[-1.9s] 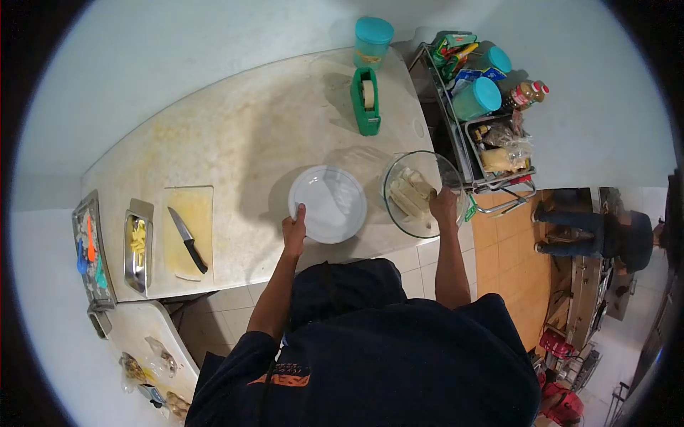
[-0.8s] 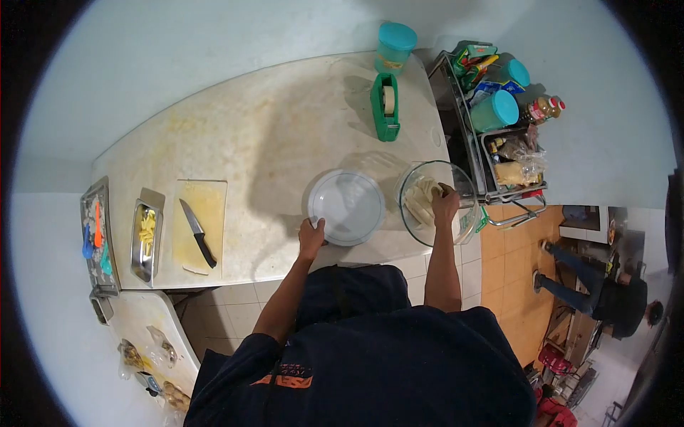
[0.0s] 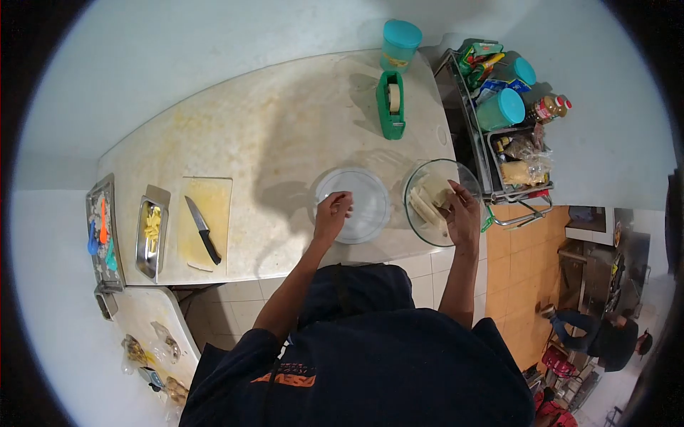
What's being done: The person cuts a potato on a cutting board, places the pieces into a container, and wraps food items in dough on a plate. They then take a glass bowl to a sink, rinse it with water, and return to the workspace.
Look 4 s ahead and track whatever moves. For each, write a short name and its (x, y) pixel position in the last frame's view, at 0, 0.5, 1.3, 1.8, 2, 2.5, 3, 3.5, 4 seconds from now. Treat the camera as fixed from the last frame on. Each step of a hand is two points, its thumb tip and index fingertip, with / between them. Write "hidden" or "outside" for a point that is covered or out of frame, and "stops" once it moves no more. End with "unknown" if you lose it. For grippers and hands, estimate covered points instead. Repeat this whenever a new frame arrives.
short wide dough roll: (440, 193) (343, 202) (355, 194) stops
pale dough roll: hidden hidden hidden hidden (432, 186) (434, 188) (439, 182) (347, 214) (350, 208)
left hand: (351, 199)/(349, 196) (323, 188)/(329, 192) (352, 217)/(352, 200) (362, 213)/(362, 197) (361, 213)/(361, 198) (360, 216)/(360, 202) (363, 195)/(372, 194) (342, 214)/(343, 213) (338, 206)/(338, 207)
right hand: (449, 193)/(448, 183) (354, 198)/(351, 193) (442, 204)/(447, 198) (431, 206)/(442, 189) (436, 198)/(443, 190) (434, 196)/(439, 186) (439, 192)/(438, 185) (352, 225)/(352, 210) (362, 216)/(363, 206)

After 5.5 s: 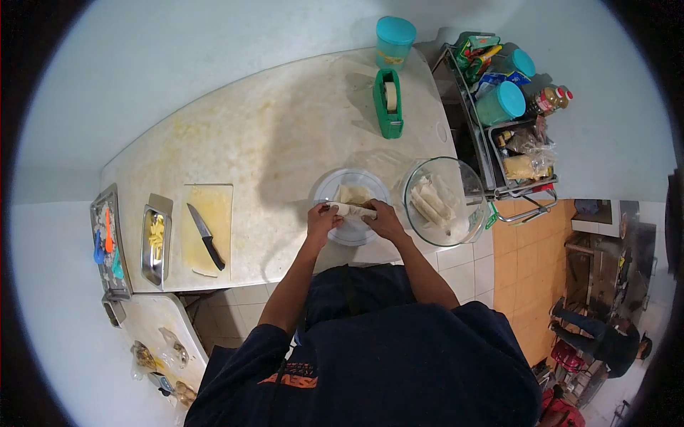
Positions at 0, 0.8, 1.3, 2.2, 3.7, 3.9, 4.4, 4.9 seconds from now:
pale dough roll: hidden (431, 198) (433, 200) (353, 219) (359, 224) stops
pale dough roll: hidden hidden hidden hidden (423, 200) (422, 201) (424, 192) (348, 198)
left hand: (336, 206)/(336, 206) (330, 203)/(328, 198) (332, 206)/(329, 200) (346, 204)/(356, 206) (340, 211)/(338, 207) (347, 211)/(345, 207) (382, 211)/(395, 207) (335, 191)/(336, 188)
right hand: (364, 218)/(365, 206) (433, 206)/(440, 193) (433, 208)/(437, 196) (350, 222)/(354, 212) (425, 213)/(432, 199) (423, 215)/(430, 201) (427, 206)/(426, 196) (357, 201)/(358, 196)

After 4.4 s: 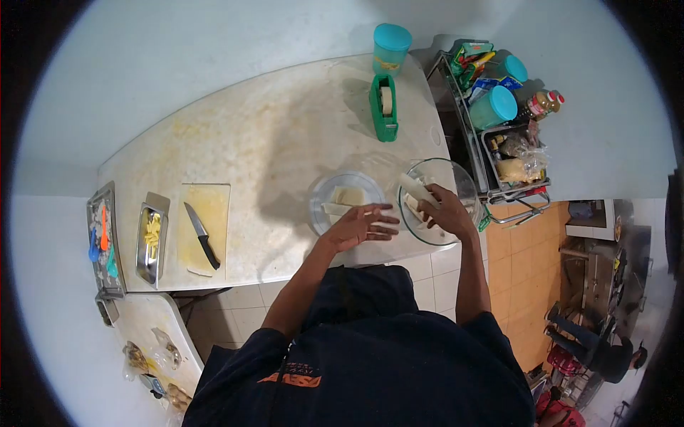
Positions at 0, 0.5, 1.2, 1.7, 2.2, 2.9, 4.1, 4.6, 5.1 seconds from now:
pale dough roll: (418, 191) (343, 198) (351, 193) (353, 199) stops
pale dough roll: hidden hidden hidden (425, 198) (425, 200) (384, 185) (349, 183) stops
left hand: (376, 209)/(389, 205) (331, 191)/(332, 189) (338, 192)/(337, 178) (337, 196)/(334, 183) (342, 201)/(339, 189) (344, 186)/(370, 197) (339, 202)/(338, 194) (331, 203)/(329, 196) (347, 199)/(346, 195)
right hand: (421, 204)/(420, 195) (352, 202)/(354, 197) (371, 219)/(369, 209) (430, 210)/(442, 196) (424, 208)/(437, 201) (395, 191)/(396, 177) (440, 195)/(444, 190) (435, 198)/(441, 188) (436, 194)/(438, 193)

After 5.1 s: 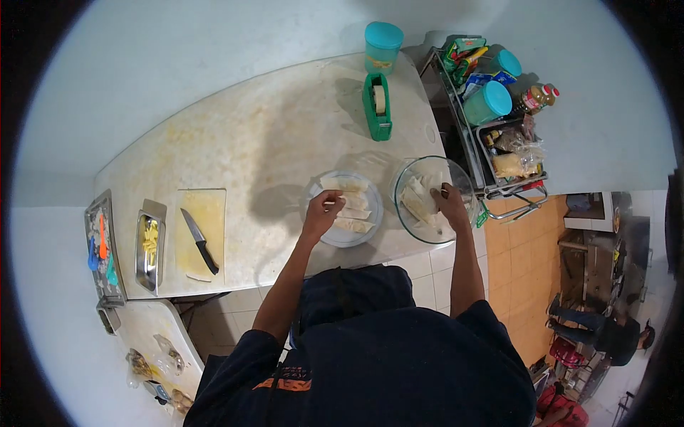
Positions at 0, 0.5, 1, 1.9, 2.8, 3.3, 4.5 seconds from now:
pale dough roll: (432, 187) (341, 188) stops
pale dough roll: hidden hidden hidden (415, 201) (418, 204) (424, 196) (344, 218)
left hand: (343, 200)/(341, 196) (339, 175)/(344, 179) (336, 185)/(333, 181) (330, 196)/(326, 187) (338, 202)/(334, 194) (367, 198)/(386, 208) (319, 213)/(315, 208)
right hand: (432, 192)/(435, 191) (339, 191)/(345, 187) (352, 190)/(355, 181) (417, 219)/(427, 197) (420, 210)/(422, 203) (429, 203)/(428, 194) (425, 199)/(428, 193)

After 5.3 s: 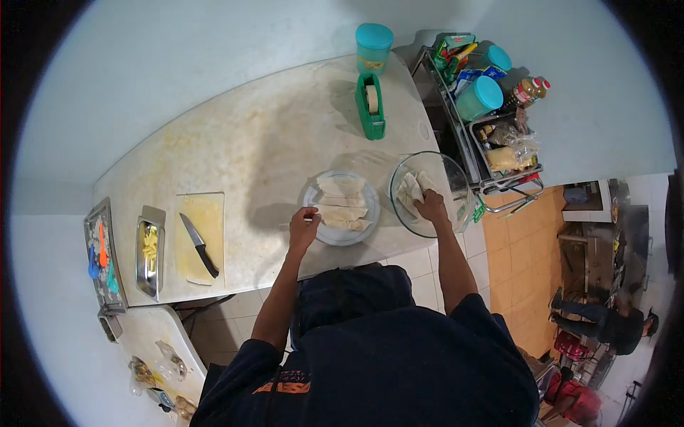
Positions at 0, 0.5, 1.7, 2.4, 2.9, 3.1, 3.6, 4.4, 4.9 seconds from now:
pale dough roll: (415, 190) (410, 194) (344, 206) stops
pale dough roll: hidden hidden (408, 202) (409, 204) (418, 194) (424, 196) (342, 203) (343, 191) (339, 189)
left hand: (319, 215)/(316, 210) (353, 200)/(376, 215) (319, 209)/(312, 202) (318, 210)/(312, 204) (369, 202)/(378, 208) (403, 201)/(415, 211) (329, 195)/(330, 189) (346, 209)/(338, 190) (344, 206)/(337, 191)
right hand: (413, 201)/(424, 195) (415, 201)/(419, 192) (421, 195)/(425, 190) (405, 217)/(419, 202) (424, 197)/(426, 192) (432, 198)/(432, 194) (355, 205)/(355, 198) (416, 189)/(419, 184) (410, 201)/(422, 188)

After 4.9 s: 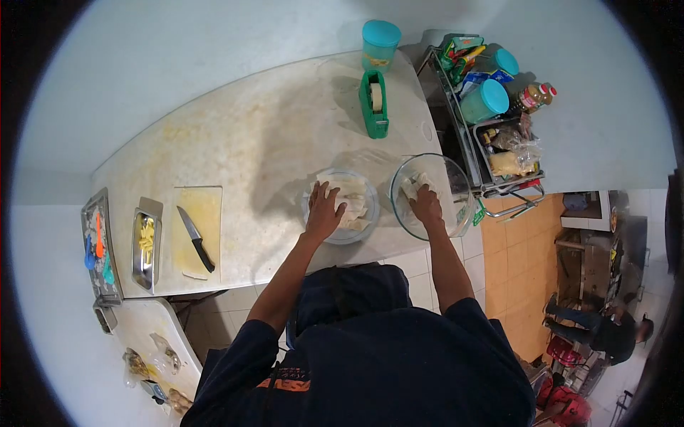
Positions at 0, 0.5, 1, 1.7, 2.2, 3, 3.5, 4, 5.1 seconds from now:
pale dough roll: (410, 192) (409, 193) (421, 181) (337, 203) (341, 198) stops
pale dough roll: hidden hidden hidden (428, 188) (428, 188) (424, 185) (431, 191) (439, 186) (334, 220)
left hand: (344, 205)/(337, 189) (343, 203)/(337, 187) (350, 189)/(354, 184) (322, 202)/(320, 195) (316, 197)/(311, 188) (318, 199)/(313, 192) (327, 196)/(325, 190) (371, 192)/(375, 193) (326, 223)/(326, 219)
right hand: (411, 202)/(423, 189) (403, 205)/(413, 197) (420, 191)/(417, 190) (355, 203)/(357, 199) (370, 218)/(370, 210) (426, 193)/(433, 185) (430, 192)/(438, 183) (446, 182)/(442, 177) (345, 227)/(345, 218)

